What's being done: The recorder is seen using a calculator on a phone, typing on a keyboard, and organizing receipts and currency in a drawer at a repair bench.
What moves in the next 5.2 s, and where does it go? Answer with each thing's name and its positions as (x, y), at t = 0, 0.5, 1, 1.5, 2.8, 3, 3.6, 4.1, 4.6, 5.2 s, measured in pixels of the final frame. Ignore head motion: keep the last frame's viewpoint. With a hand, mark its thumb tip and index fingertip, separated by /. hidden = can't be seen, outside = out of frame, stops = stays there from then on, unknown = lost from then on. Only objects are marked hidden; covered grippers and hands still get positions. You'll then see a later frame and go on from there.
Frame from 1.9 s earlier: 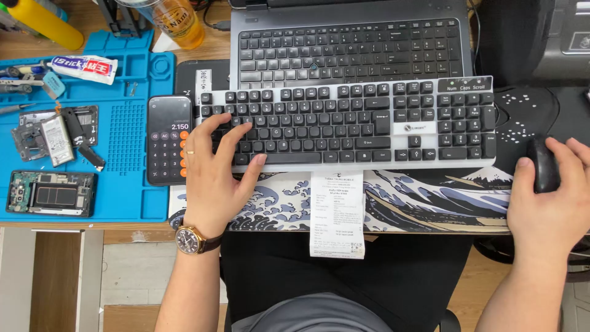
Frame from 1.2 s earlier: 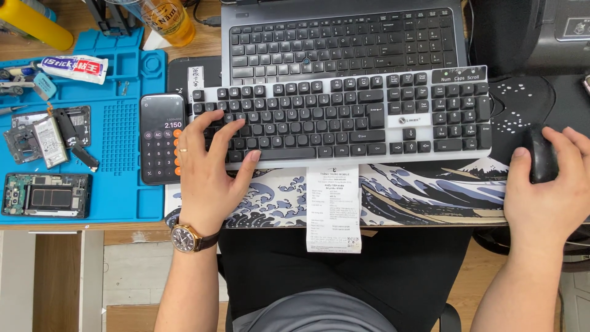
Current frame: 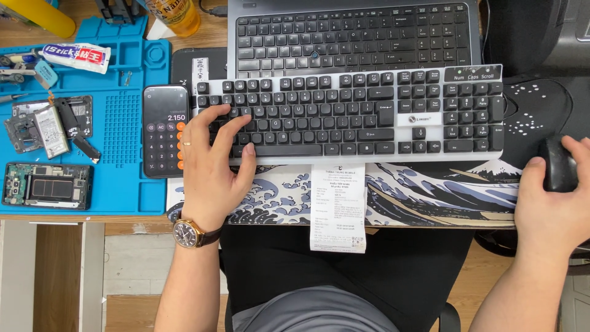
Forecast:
right hand: (541, 176)/(562, 156) (543, 175)/(563, 154) (541, 169)/(566, 148) (542, 170)/(564, 149) (546, 175)/(567, 157) (542, 175)/(566, 156) (543, 180)/(563, 160) (544, 178)/(567, 158) (542, 172)/(559, 160) (533, 166)/(530, 183)

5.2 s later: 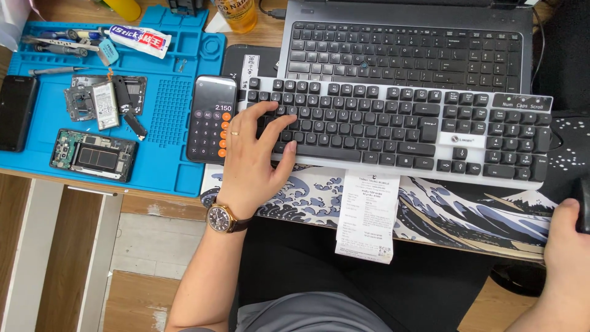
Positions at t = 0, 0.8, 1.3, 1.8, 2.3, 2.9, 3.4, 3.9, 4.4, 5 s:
right hand: (567, 202)/(560, 219) (568, 214)/(589, 196) (572, 202)/outside (566, 210)/(589, 198) (571, 212)/(551, 212) (578, 201)/(568, 198) unknown

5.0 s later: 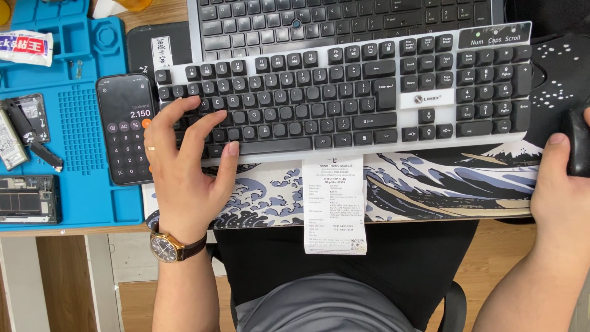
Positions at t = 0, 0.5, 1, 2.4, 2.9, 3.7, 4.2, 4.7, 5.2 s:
black computer mouse: (577, 143) (589, 140) (589, 140) hidden hidden hidden hidden hidden (586, 141)
left hand: (232, 143)/(220, 116) (236, 140)/(222, 118) (236, 141)/(223, 118) (268, 150)/(247, 98) (266, 146)/(248, 97) (265, 146)/(232, 100) (272, 149)/(222, 94) (251, 139)/(221, 106) (256, 141)/(216, 103)
right hand: (561, 142)/(580, 124) (564, 140)/outside (564, 140)/outside (274, 160)/(276, 109) (271, 161)/(272, 114) (287, 163)/(288, 133) (262, 171)/(273, 115) unknown

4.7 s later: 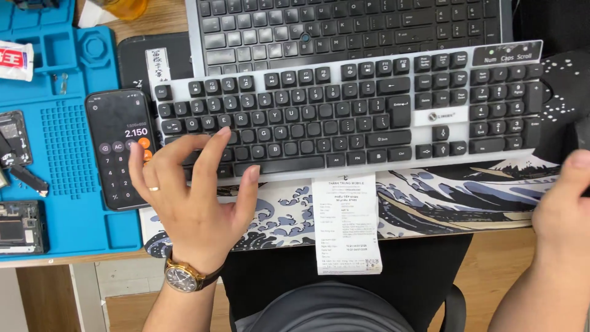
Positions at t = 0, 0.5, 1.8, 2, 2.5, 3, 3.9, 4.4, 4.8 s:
black computer mouse: hidden (586, 154) hidden hidden hidden hidden outside outside (580, 166)
left hand: (255, 164)/(223, 131) (261, 168)/(218, 130) (278, 180)/(241, 158) (272, 181)/(237, 168) (250, 164)/(228, 149) (245, 158)/(225, 148) (251, 164)/(225, 151) (272, 184)/(235, 157) (255, 171)/(229, 152)

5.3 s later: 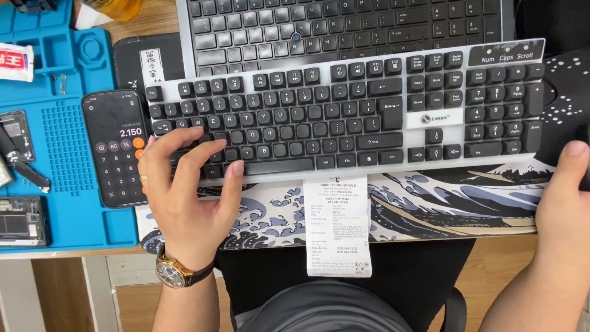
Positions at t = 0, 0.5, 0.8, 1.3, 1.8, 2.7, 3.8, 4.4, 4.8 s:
left hand: (239, 162)/(219, 147) (238, 159)/(220, 143) (238, 160)/(220, 144) (238, 160)/(220, 146) (238, 162)/(220, 146) (277, 177)/(238, 130) (268, 168)/(243, 124) (278, 173)/(248, 119) (266, 168)/(228, 121)
right hand: (576, 149)/(563, 151) (555, 167)/(530, 163) (570, 155)/(540, 153) (570, 151)/(539, 151) (568, 148)/(548, 152) (292, 204)/(299, 161) (515, 173)/(542, 151) (342, 187)/(356, 150) (357, 206)/(367, 167)

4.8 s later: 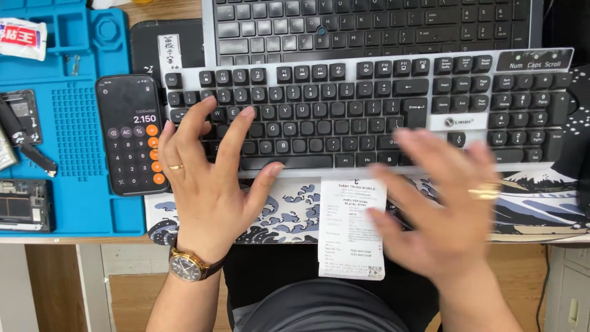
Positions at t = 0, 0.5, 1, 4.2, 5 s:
left hand: (281, 163)/(247, 112) (278, 162)/(241, 112) (278, 162)/(240, 114) (255, 227)/(254, 215) (253, 229)/(252, 217)
right hand: (372, 206)/(384, 167) (577, 166)/(558, 168) (581, 165)/(566, 165) (557, 175)/(536, 174) (559, 170)/(539, 174)

